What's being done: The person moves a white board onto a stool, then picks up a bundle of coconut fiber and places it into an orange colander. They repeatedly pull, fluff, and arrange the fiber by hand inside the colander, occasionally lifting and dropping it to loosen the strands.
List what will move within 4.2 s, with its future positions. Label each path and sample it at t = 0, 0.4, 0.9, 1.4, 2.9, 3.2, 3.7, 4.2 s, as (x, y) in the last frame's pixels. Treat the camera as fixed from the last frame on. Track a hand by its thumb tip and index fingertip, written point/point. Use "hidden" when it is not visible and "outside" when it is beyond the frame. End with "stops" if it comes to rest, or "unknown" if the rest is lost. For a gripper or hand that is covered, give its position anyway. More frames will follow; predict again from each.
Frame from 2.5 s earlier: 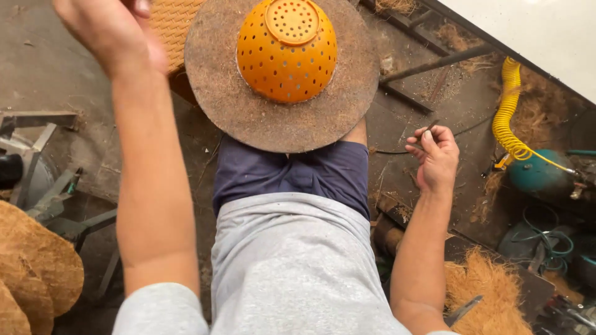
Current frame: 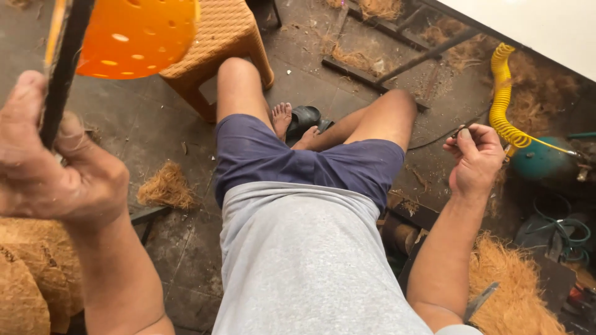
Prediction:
orange colander with dark round brim: (116, 28) (111, 13) (166, 14) (184, 29) outside outside outside outside
small thin metal blade: (463, 128) (403, 91) outside outside stops
left hand: (57, 114)/(23, 82) (100, 97)/(88, 74) (193, 75)/(200, 60) (204, 88)/(213, 42) outside outside (569, 56)/(565, 39) outside
right hand: (462, 128)/(469, 128) (402, 92)/(405, 86) outside outside outside outside outside outside

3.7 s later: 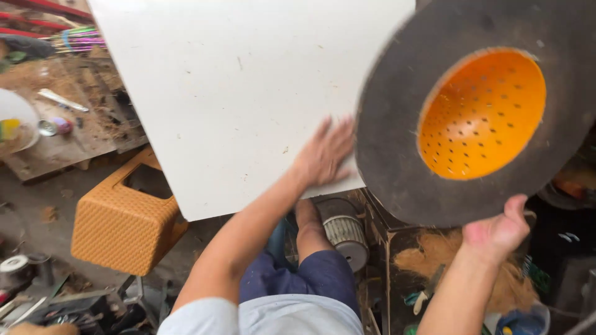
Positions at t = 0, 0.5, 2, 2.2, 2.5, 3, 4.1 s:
orange colander with dark round brim: (481, 114) (202, 1) outside stops
left hand: (355, 174)/(357, 139) (235, 142)/(203, 120) (236, 137)/(199, 113) (237, 139)/(201, 115) (237, 140)/(203, 115) (244, 156)/(226, 124) (266, 158)/(244, 120)
right hand: (522, 193)/(519, 173) (337, 22)/(335, 16) (359, 75)/(375, 69) (354, 88)/(383, 84) (336, 159)/(360, 134) (338, 149)/(360, 131) (300, 228)/(304, 219)

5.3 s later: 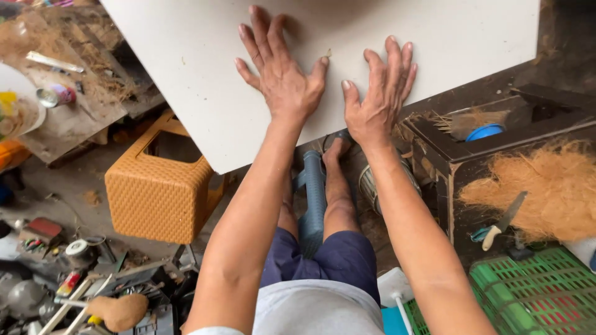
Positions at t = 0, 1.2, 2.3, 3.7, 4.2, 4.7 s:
bundle of coconut fiber: (540, 191) (540, 191) (540, 191) (540, 191) (540, 191) (570, 207)
left hand: (326, 57)/(273, 14) (314, 64)/(287, 21) (314, 65)/(288, 23) (293, 149)/(320, 139) unknown
right hand: (344, 78)/(363, 51) (338, 39)/(346, 47) (332, 53)/(337, 52) (419, 232)/(418, 230) (577, 238)/(581, 253) (578, 237)/(571, 243)

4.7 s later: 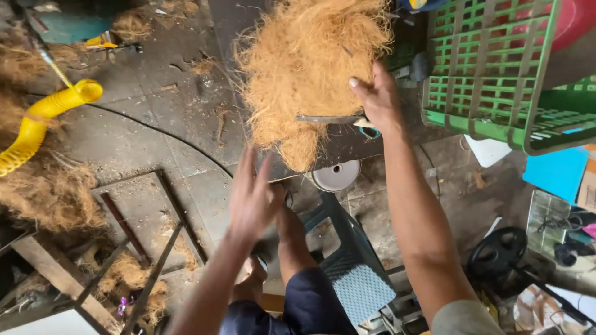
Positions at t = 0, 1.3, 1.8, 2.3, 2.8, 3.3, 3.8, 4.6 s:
bundle of coconut fiber: (317, 65) (378, 91) (493, 98) (489, 180) (153, 317) outside outside outside
left hand: (286, 191)/(272, 156) (347, 104)/(346, 69) (340, 89)/(351, 61) (309, 188)/(286, 157) outside outside outside outside
right hand: (350, 79)/(375, 61) (388, 101)/(388, 91) (535, 126)/(535, 117) (565, 173)/(566, 135) (181, 320)/(160, 292) outside outside outside

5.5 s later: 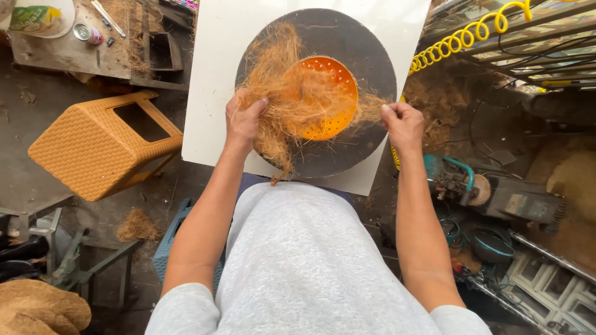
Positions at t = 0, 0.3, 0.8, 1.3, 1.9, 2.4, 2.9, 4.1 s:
bundle of coconut fiber: (289, 98) (291, 93) (284, 99) (299, 98) (278, 98) (282, 101) (285, 109) (299, 113)
left hand: (265, 101)/(262, 92) (284, 104)/(279, 97) (269, 110)/(268, 102) (269, 113)/(266, 106) (244, 105)/(235, 98) (265, 109)/(262, 94) (238, 100)/(238, 98) (261, 100)/(260, 101)
right hand: (383, 106)/(383, 112) (343, 92)/(354, 64) (331, 82)/(329, 86) (402, 82)/(400, 83) (458, 98)/(454, 98) (449, 106)/(462, 96) (379, 79)/(377, 83) (349, 93)/(347, 99)

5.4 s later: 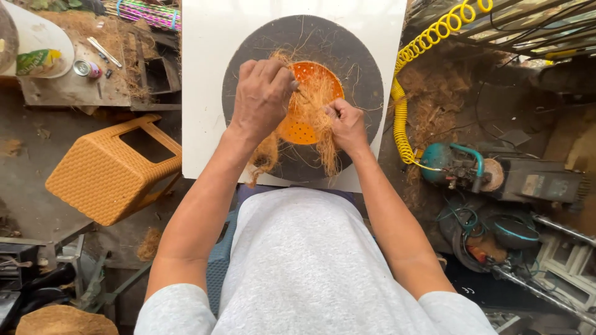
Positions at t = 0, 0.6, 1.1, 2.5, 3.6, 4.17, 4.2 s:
bundle of coconut fiber: (303, 116) (289, 118) (307, 123) (367, 108) (284, 103) (280, 112) (283, 111)
left hand: (293, 79)/(287, 81) (254, 16)/(251, 34) (308, 80)/(306, 67) (232, 150)/(220, 131) (279, 123)/(274, 114) (284, 130)/(277, 116) (292, 132)/(287, 117)
right hand: (325, 107)/(330, 119) (329, 101)/(326, 90) (374, 94)/(369, 93) (393, 114)/(391, 92) (335, 117)/(340, 99) (325, 106)/(326, 107) (313, 109)/(316, 110)

